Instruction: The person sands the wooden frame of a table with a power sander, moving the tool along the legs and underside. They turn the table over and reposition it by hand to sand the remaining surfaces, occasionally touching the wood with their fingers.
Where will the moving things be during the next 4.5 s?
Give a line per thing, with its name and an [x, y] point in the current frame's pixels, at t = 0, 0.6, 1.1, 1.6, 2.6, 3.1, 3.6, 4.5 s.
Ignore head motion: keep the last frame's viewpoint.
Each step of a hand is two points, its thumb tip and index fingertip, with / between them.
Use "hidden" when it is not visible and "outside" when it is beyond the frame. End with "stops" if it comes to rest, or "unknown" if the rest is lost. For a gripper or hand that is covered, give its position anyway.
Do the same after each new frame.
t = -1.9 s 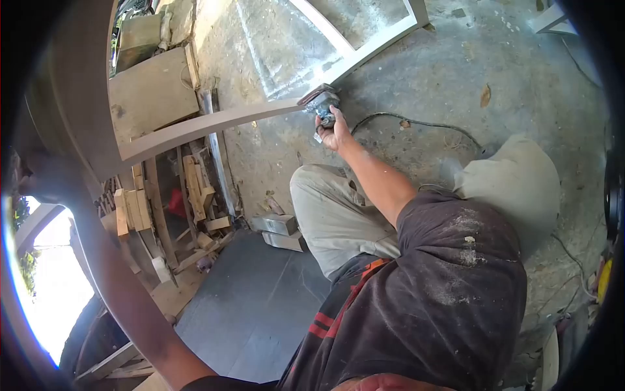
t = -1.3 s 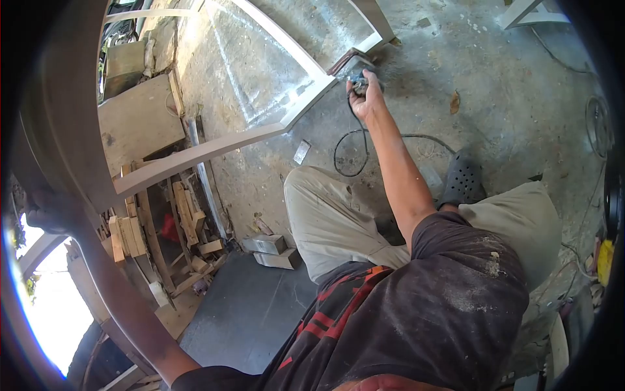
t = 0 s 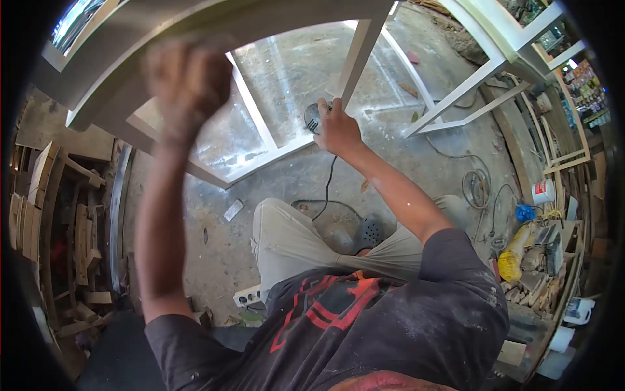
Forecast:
blue corded power sander: [315, 117] [340, 55] [332, 80] [326, 98] [314, 111] hidden hidden [390, 76]
left hand: [215, 52]/[214, 46] [324, 51]/[322, 54] unknown
right hand: [319, 135]/[325, 101] [342, 82]/[331, 65] unknown

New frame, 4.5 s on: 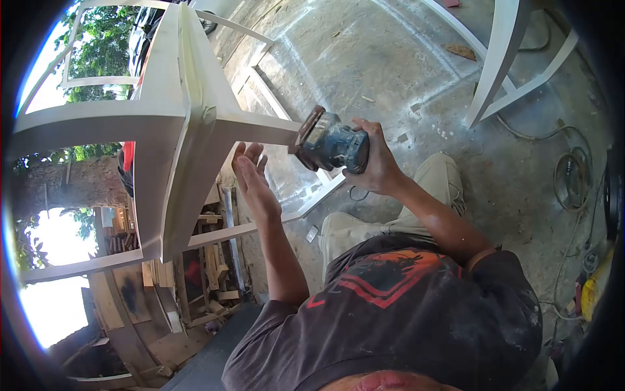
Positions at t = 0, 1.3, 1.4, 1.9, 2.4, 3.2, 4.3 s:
blue corded power sander: [331, 144] [432, 149] [437, 154] [416, 161] [406, 177] [392, 175] [414, 172]
left hand: [242, 158]/[244, 142] [209, 229]/[198, 241] [220, 225]/[211, 242] [286, 209]/[281, 206] [259, 222]/[258, 222] [327, 189]/[326, 187] [253, 222]/[250, 229]
right hand: [344, 171]/[355, 120] [447, 151]/[446, 149] [451, 155]/[448, 152] [428, 161]/[427, 156] [418, 178]/[420, 174] [399, 176]/[401, 168] [426, 174]/[428, 170]

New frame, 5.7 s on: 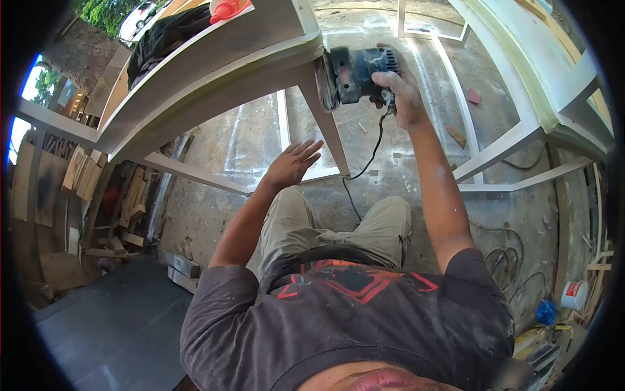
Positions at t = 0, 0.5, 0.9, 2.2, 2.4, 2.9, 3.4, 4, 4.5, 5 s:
blue corded power sander: [358, 75] [362, 134] [361, 133] [241, 157] [218, 148] [227, 149] [301, 195] [305, 199] [310, 194] [307, 190]
left hand: [305, 160]/[315, 147] [176, 127]/[183, 103] [182, 107]/[194, 70] [131, 153]/[144, 134] [164, 150]/[190, 126] [232, 165]/[230, 150] [221, 155]/[207, 158] [235, 164]/[230, 167] stops
right hand: [377, 82]/[378, 56] [373, 134]/[375, 123] [372, 135]/[378, 122] [251, 174]/[266, 131] [228, 173]/[239, 119] [235, 176]/[247, 123] [304, 195]/[317, 190] [305, 204]/[318, 195] [312, 195]/[322, 188] [308, 192]/[321, 185]

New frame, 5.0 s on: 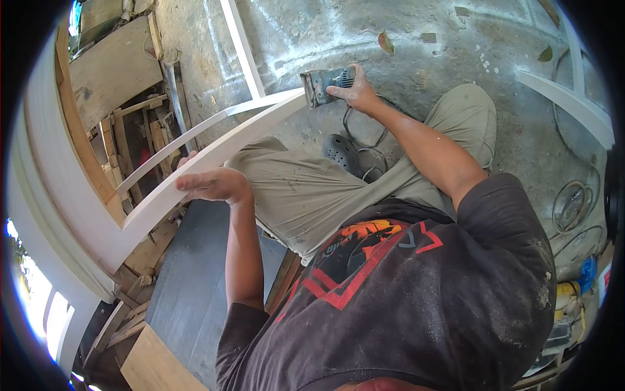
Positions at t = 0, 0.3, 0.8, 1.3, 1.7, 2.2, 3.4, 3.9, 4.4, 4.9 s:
blue corded power sander: [326, 85] [320, 91] [325, 109] [334, 85] [334, 90] [302, 130] [184, 237] [132, 228] [45, 132] hidden
left hand: [175, 185]/[184, 164] [176, 184]/[184, 163] [177, 183]/[189, 161] [177, 184]/[190, 160] [178, 182]/[187, 166] [178, 181]/[191, 157] [169, 173]/[166, 125] [192, 141]/[200, 117] [179, 161]/[204, 148] [155, 260]/[138, 236]
right hand: [327, 92]/[347, 69] [326, 100]/[344, 69] [327, 124]/[344, 91] [337, 93]/[350, 70] [337, 100]/[349, 74] [312, 152]/[322, 107] [199, 262]/[173, 208] [152, 255]/[97, 195] unknown

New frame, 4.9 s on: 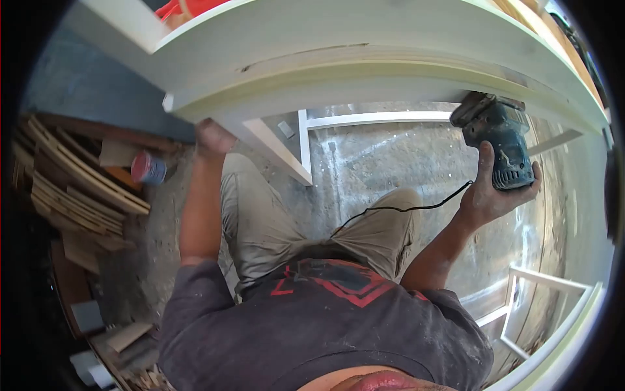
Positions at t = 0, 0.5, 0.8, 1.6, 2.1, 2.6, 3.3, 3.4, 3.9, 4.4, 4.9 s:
blue corded power sander: [496, 137] [430, 145] [296, 153] [533, 150] [500, 146] [502, 140] [517, 140] [507, 138] [510, 138] [303, 151] [278, 126]
left hand: [198, 111]/[221, 87] [208, 102]/[228, 85] [215, 97]/[234, 77] [200, 88]/[218, 73] [232, 110]/[240, 102] [229, 262]/[231, 261] [248, 279]/[243, 271] [243, 291]/[238, 283] [213, 127]/[227, 106] [239, 126]/[246, 107] [245, 139]/[244, 124]
right hand: [485, 143]/[532, 163] [396, 183]/[470, 163] [272, 216]/[283, 182] [520, 158]/[552, 164] [480, 160]/[529, 166] [500, 155]/[535, 160] [518, 152]/[543, 163] [506, 150]/[537, 160] [512, 151]/[530, 162] [328, 150]/[338, 128] [298, 121]/[305, 83]

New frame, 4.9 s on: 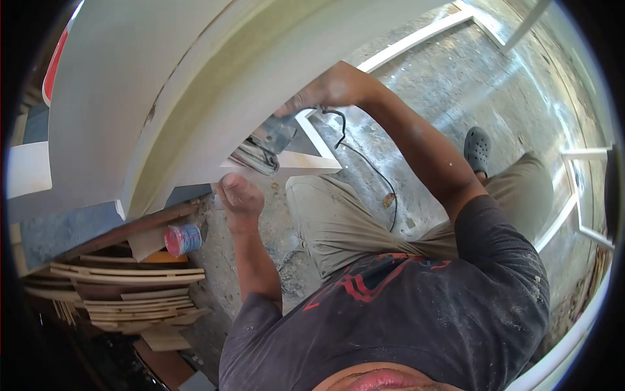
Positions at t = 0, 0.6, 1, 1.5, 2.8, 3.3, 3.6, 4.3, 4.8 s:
blue corded power sander: [266, 142] [284, 135] [303, 136] [328, 151] [339, 149] [349, 157] [334, 135] stops
left hand: [243, 173]/[232, 159] [223, 181]/[221, 163] [218, 155]/[193, 159] [225, 152]/[214, 181] [351, 184]/[338, 184] [399, 213]/[392, 221] [289, 157]/[269, 167] [280, 152]/[256, 168] [281, 150]/[257, 168]
right hand: [283, 123]/[266, 75] [305, 152]/[276, 79] [312, 147]/[309, 95] [329, 146]/[340, 131] [341, 143]/[345, 135] [351, 153]/[353, 141] [336, 132]/[336, 120] [340, 136]/[339, 134] [337, 132]/[338, 126]

